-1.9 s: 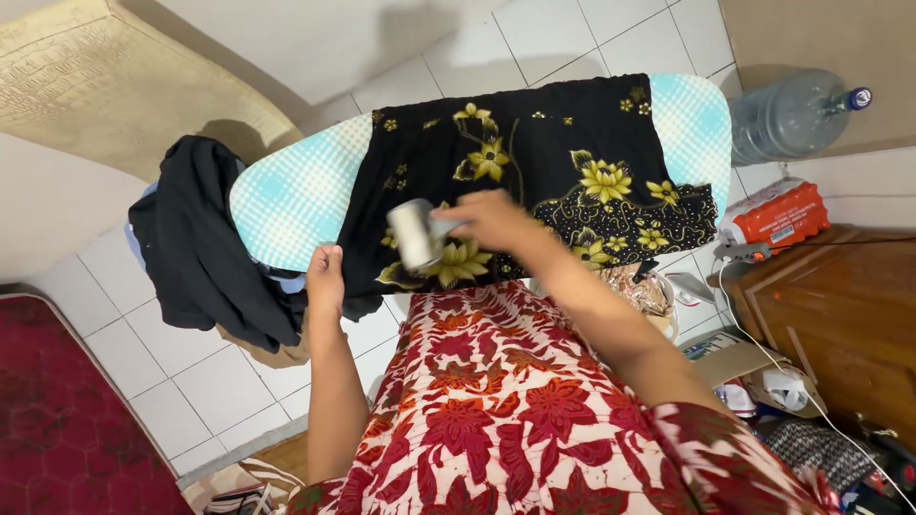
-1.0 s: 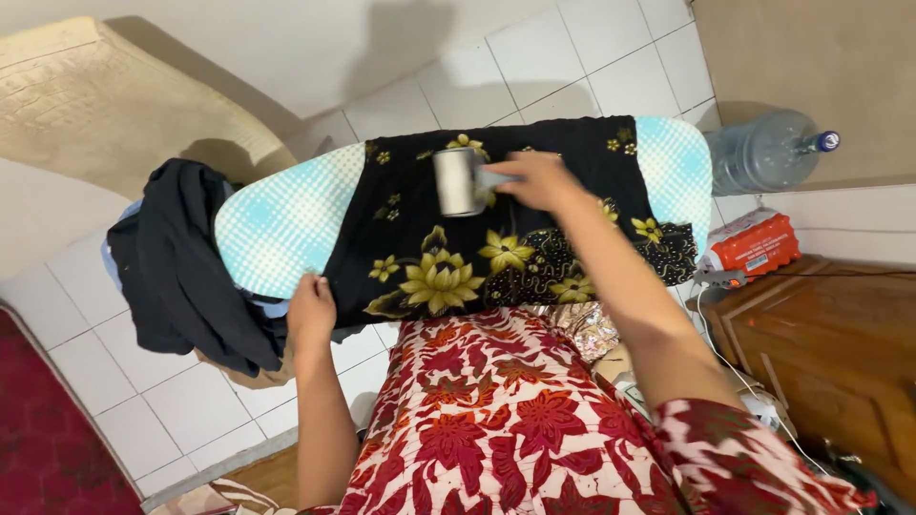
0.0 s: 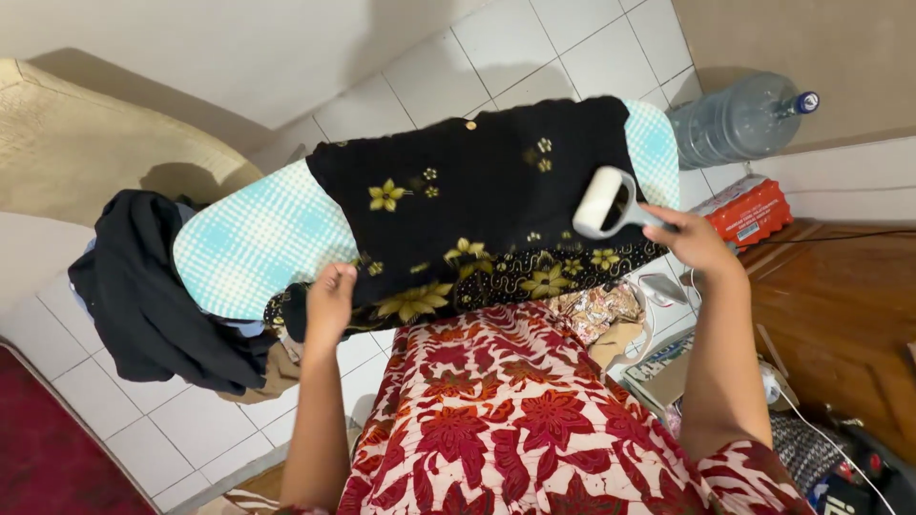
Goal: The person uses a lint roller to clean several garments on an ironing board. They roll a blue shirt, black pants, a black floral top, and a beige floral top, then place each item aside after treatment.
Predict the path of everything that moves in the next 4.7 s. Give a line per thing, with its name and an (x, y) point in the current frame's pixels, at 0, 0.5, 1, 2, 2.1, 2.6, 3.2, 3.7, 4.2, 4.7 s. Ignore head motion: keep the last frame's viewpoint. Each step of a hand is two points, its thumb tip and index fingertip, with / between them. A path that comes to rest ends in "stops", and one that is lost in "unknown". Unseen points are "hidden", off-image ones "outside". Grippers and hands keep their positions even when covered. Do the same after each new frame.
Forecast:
lint roller with gray handle: (618, 209) (431, 210) (579, 162) (629, 200) (577, 209) (371, 196) (433, 169) (598, 174) (673, 219) (676, 161)
black top with yellow flowers: (472, 212) (488, 199) (482, 198) (500, 224) (500, 227) (506, 211) (526, 216) (516, 228) (561, 224) (563, 231)
left hand: (349, 267)/(350, 274) (376, 274)/(374, 278) (374, 284)/(370, 287) (377, 266)/(380, 271) (373, 258)/(375, 262) (371, 259)/(381, 262) (364, 263)/(367, 253) (373, 255)/(375, 238) (543, 294)/(536, 246) (505, 277)/(516, 259)
right hand: (642, 231)/(639, 206) (460, 216)/(447, 200) (598, 186)/(599, 160) (640, 232)/(642, 205) (598, 233)/(596, 206) (404, 209)/(396, 186) (463, 188)/(456, 159) (606, 197)/(619, 171) (673, 240)/(691, 215) (677, 194)/(696, 169)

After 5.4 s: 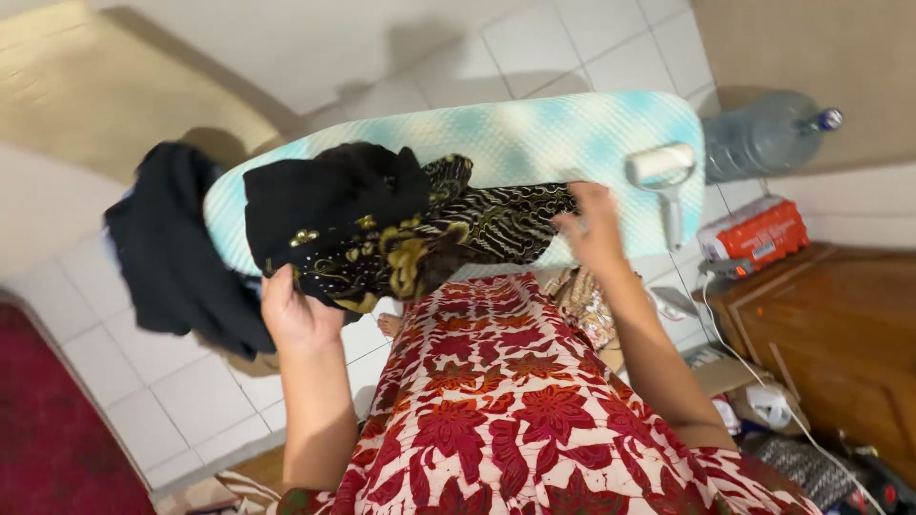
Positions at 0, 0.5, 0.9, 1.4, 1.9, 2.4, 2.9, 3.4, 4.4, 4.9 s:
black top with yellow flowers: (372, 226) (215, 344) (184, 283) (236, 234) (259, 224) (251, 226) (237, 238) (221, 221) (244, 298) (244, 298)
left hand: (293, 260)/(289, 221) (93, 433)/(81, 388) (147, 396)/(138, 376) (173, 410)/(173, 392) (194, 382)/(198, 361) (214, 418)/(220, 399) (222, 422)/(229, 405) (229, 418)/(234, 400) (429, 344)/(429, 353) (548, 340)/(547, 343)
right hand: (555, 224)/(576, 182) (237, 392)/(205, 372) (165, 271)/(167, 255) (238, 239)/(208, 211) (264, 270)/(232, 237) (242, 287)/(202, 240) (240, 277)/(211, 248) (213, 231)/(181, 183) (527, 333)/(524, 327) (618, 351)/(619, 343)

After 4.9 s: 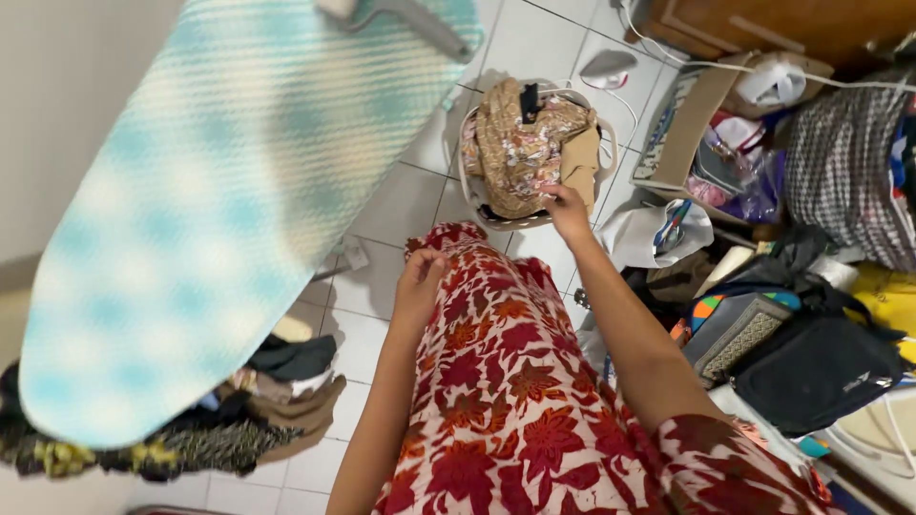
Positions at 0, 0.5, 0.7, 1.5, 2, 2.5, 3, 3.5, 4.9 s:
beige floral top: (518, 147) (532, 161) (532, 157) (608, 265) (540, 260) (395, 238) (310, 353) (278, 260) (271, 165)
left hand: (440, 261)/(443, 262) (448, 254)/(452, 255) (457, 251)/(461, 253) (533, 266)/(536, 219) (430, 326)/(414, 288) (263, 352)/(242, 315) (307, 358)/(314, 344) (226, 374)/(194, 346) (210, 290)/(229, 278)
right hand: (543, 200)/(540, 192) (524, 182)/(545, 165) (536, 178)/(544, 169) (657, 311)/(674, 264) (704, 209)/(747, 184) (545, 91)/(569, 41) (341, 332)/(298, 286) (278, 102)/(229, 70) (429, 109)/(431, 85)

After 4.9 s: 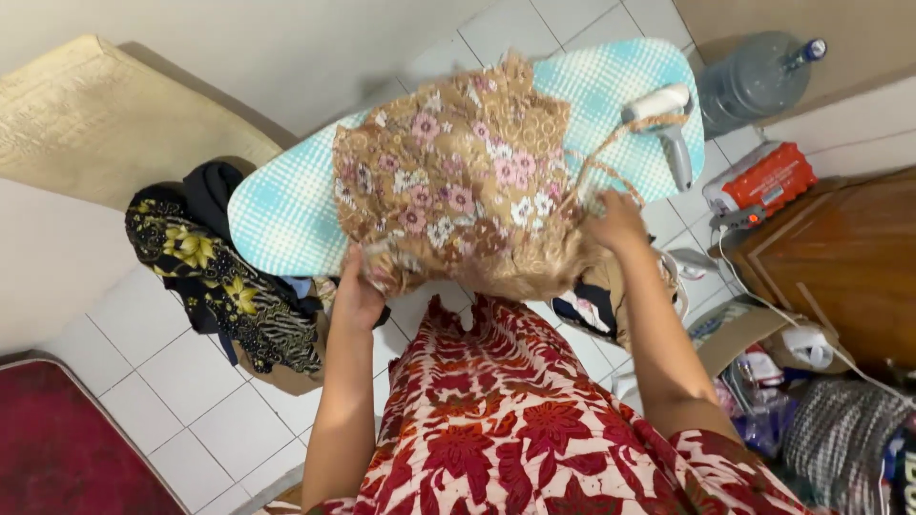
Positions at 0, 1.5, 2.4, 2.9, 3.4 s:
lint roller with gray handle: (666, 126) (601, 164) (434, 211) (471, 227) (448, 215)
left hand: (358, 248)/(368, 246) (365, 269)/(319, 270) (332, 261)/(327, 256) (333, 261)/(328, 261) (337, 265)/(338, 272)
right hand: (589, 212)/(599, 196) (614, 176)/(608, 151) (471, 211)/(446, 199) (500, 228)/(474, 211) (471, 224)/(452, 210)

